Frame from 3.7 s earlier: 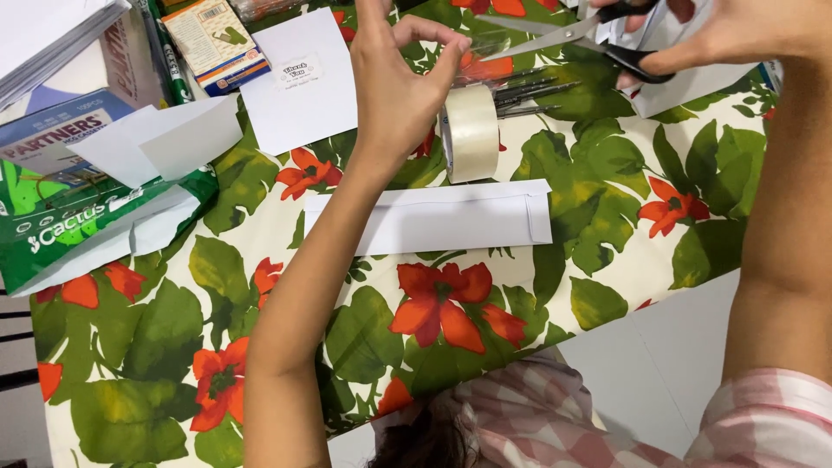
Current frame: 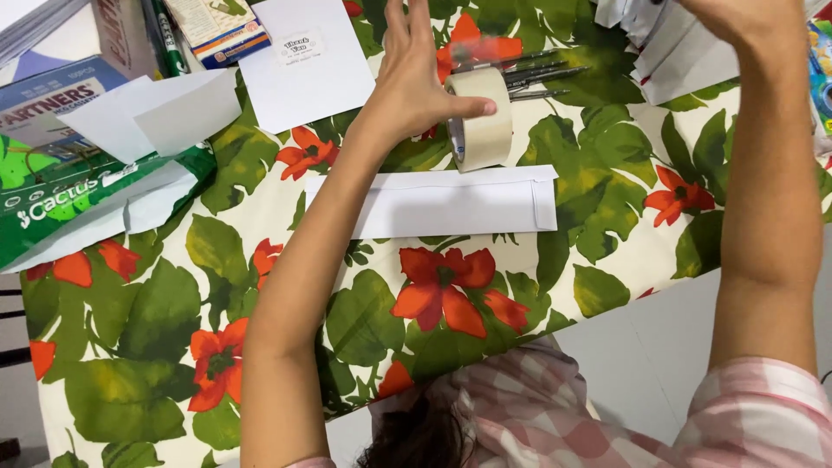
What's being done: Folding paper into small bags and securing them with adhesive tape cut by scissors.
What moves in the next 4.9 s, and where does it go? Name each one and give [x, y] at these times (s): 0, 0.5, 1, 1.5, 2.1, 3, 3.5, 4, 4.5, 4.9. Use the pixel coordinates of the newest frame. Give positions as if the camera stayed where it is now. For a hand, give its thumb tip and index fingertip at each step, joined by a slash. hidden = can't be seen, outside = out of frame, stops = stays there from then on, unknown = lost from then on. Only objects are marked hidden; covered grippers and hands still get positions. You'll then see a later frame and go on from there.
black-handled scissors: hidden [518, 93] [499, 32] [509, 71] [528, 149] [484, 152] [495, 140] [465, 142] [455, 164] [507, 134]
roll of clear tape: [478, 120] [484, 118] [485, 32] [489, 32] [499, 30] stops
piece of clear tape: [486, 52] hidden hidden hidden [428, 68] [421, 71] hidden hidden hidden hidden
left hand: [498, 111]/outside [476, 58]/outside [332, 46]/outside [377, 86]/[347, 38] [410, 101]/[337, 35] [403, 100]/[336, 42] [381, 90]/[294, 18] [383, 92]/[405, 54] [371, 83]/[415, 57] [325, 84]/[439, 54]
right hand: [594, 28]/outside [502, 124]/[520, 63] [517, 25]/[549, 24] unknown

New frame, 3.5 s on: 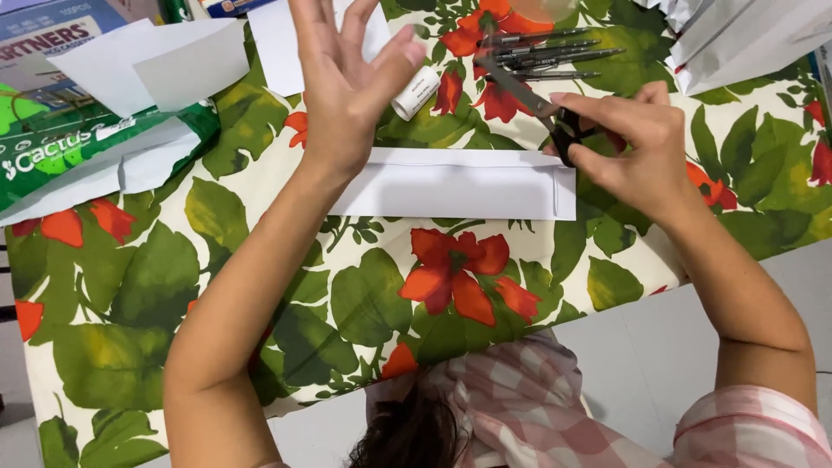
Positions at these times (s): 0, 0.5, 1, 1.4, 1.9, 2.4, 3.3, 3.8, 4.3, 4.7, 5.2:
black-handled scissors: [546, 112] [515, 111] [496, 136] [542, 111] [548, 115] [596, 113] stops
folded white paper bag: [446, 183] [446, 183] [446, 183] [446, 183] [446, 183] [446, 183] [454, 186] [519, 100] [507, 76] [513, 69] [501, 85]
piece of clear tape: hidden hidden hidden hidden [526, 72] [536, 129] hidden hidden hidden hidden [621, 37]
left hand: [416, 48]/outside [425, 49]/[442, 11] [413, 37]/[456, 13] [367, 30]/[489, 11] [401, 60]/[488, 34] [484, 109]/[518, 65] [522, 121]/[526, 50] [560, 124]/outside [510, 59]/outside [513, 39]/outside [518, 41]/outside
right hand: [571, 135]/[558, 104] [562, 117]/[552, 89] [551, 151]/[535, 107] [579, 141]/[595, 123] [586, 136]/[583, 126] [539, 139]/[539, 138] [566, 177]/[573, 117] [574, 75]/outside [556, 38]/outside [605, 23]/outside [649, 5]/[658, 4]

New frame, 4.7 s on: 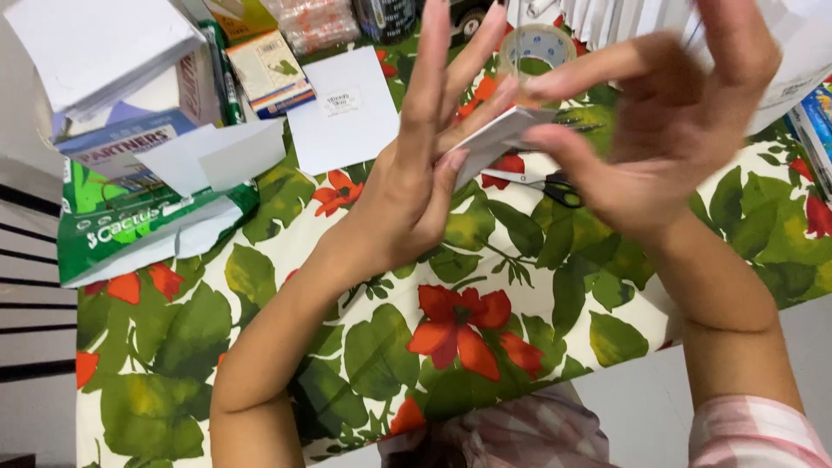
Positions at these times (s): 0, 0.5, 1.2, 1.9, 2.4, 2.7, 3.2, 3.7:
folded white paper bag: [484, 146] [475, 158] [464, 163] [458, 167] [444, 190] [445, 174] [418, 193] [410, 194]
piece of clear tape: hidden [540, 127] [524, 80] [510, 103] hidden hidden hidden hidden
left hand: [465, 131]/[428, 26] [464, 133]/[414, 18] [452, 124]/outside [447, 132]/[372, 6] [416, 133]/[294, 26] [398, 137]/[264, 49] [379, 108]/outside [384, 92]/outside
right hand: [534, 116]/[690, 5] [554, 107]/[562, 105] [562, 67]/[570, 79] [498, 99]/[537, 86] [453, 117]/[501, 102] [431, 84]/[473, 73] [425, 116]/[481, 57] [442, 76]/[449, 56]

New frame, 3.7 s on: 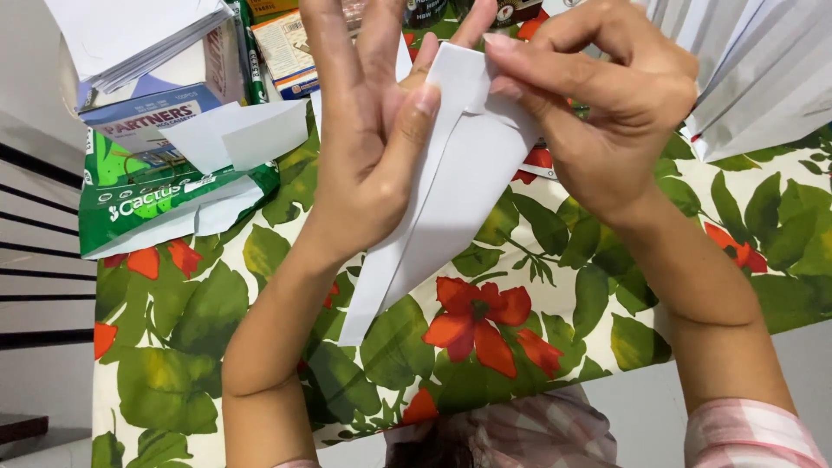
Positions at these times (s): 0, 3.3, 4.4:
folded white paper bag: [442, 189] [426, 126] [482, 134]
left hand: [431, 80]/outside [350, 16]/outside [436, 62]/outside
right hand: [495, 66]/[506, 44] outside [478, 35]/outside

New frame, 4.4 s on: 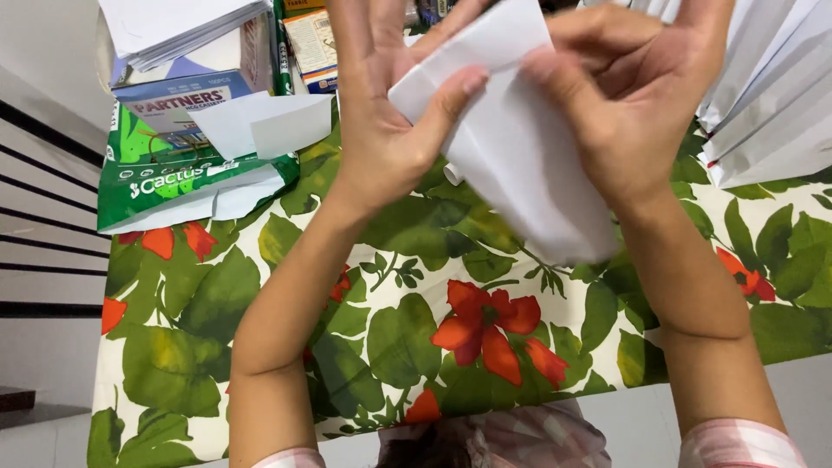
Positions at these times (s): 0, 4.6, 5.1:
folded white paper bag: [520, 143] hidden [522, 117]

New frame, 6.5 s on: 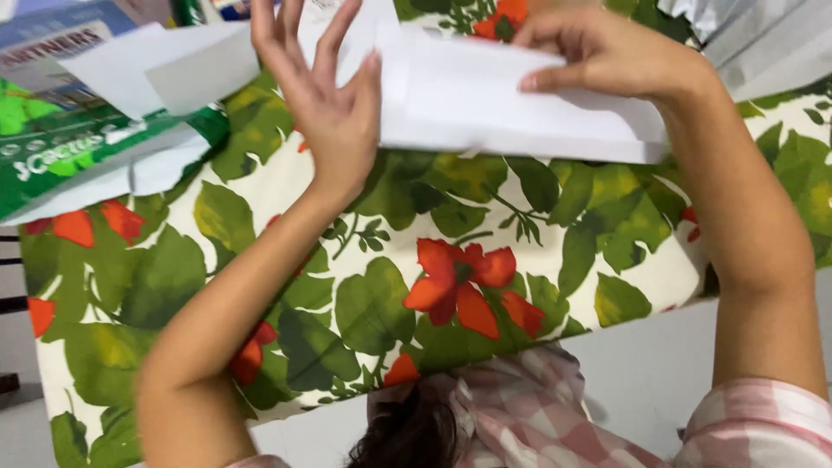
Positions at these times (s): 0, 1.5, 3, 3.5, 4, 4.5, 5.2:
folded white paper bag: [520, 104] [492, 162] [506, 149] [500, 142] [523, 143] stops
piece of clear tape: hidden [445, 168] [449, 191] hidden hidden hidden hidden
left hand: [363, 48]/outside [401, 191]/[396, 122] [433, 200]/[400, 122] [429, 198]/[400, 120] [455, 184]/[419, 111] [450, 178]/[405, 103] [450, 179]/[409, 105]
right hand: [522, 92]/[504, 78] [473, 91]/[479, 98] [455, 183]/[465, 189] [456, 185]/[469, 193] [456, 186]/[469, 191] [466, 178]/[489, 177] [483, 218]/[481, 155]

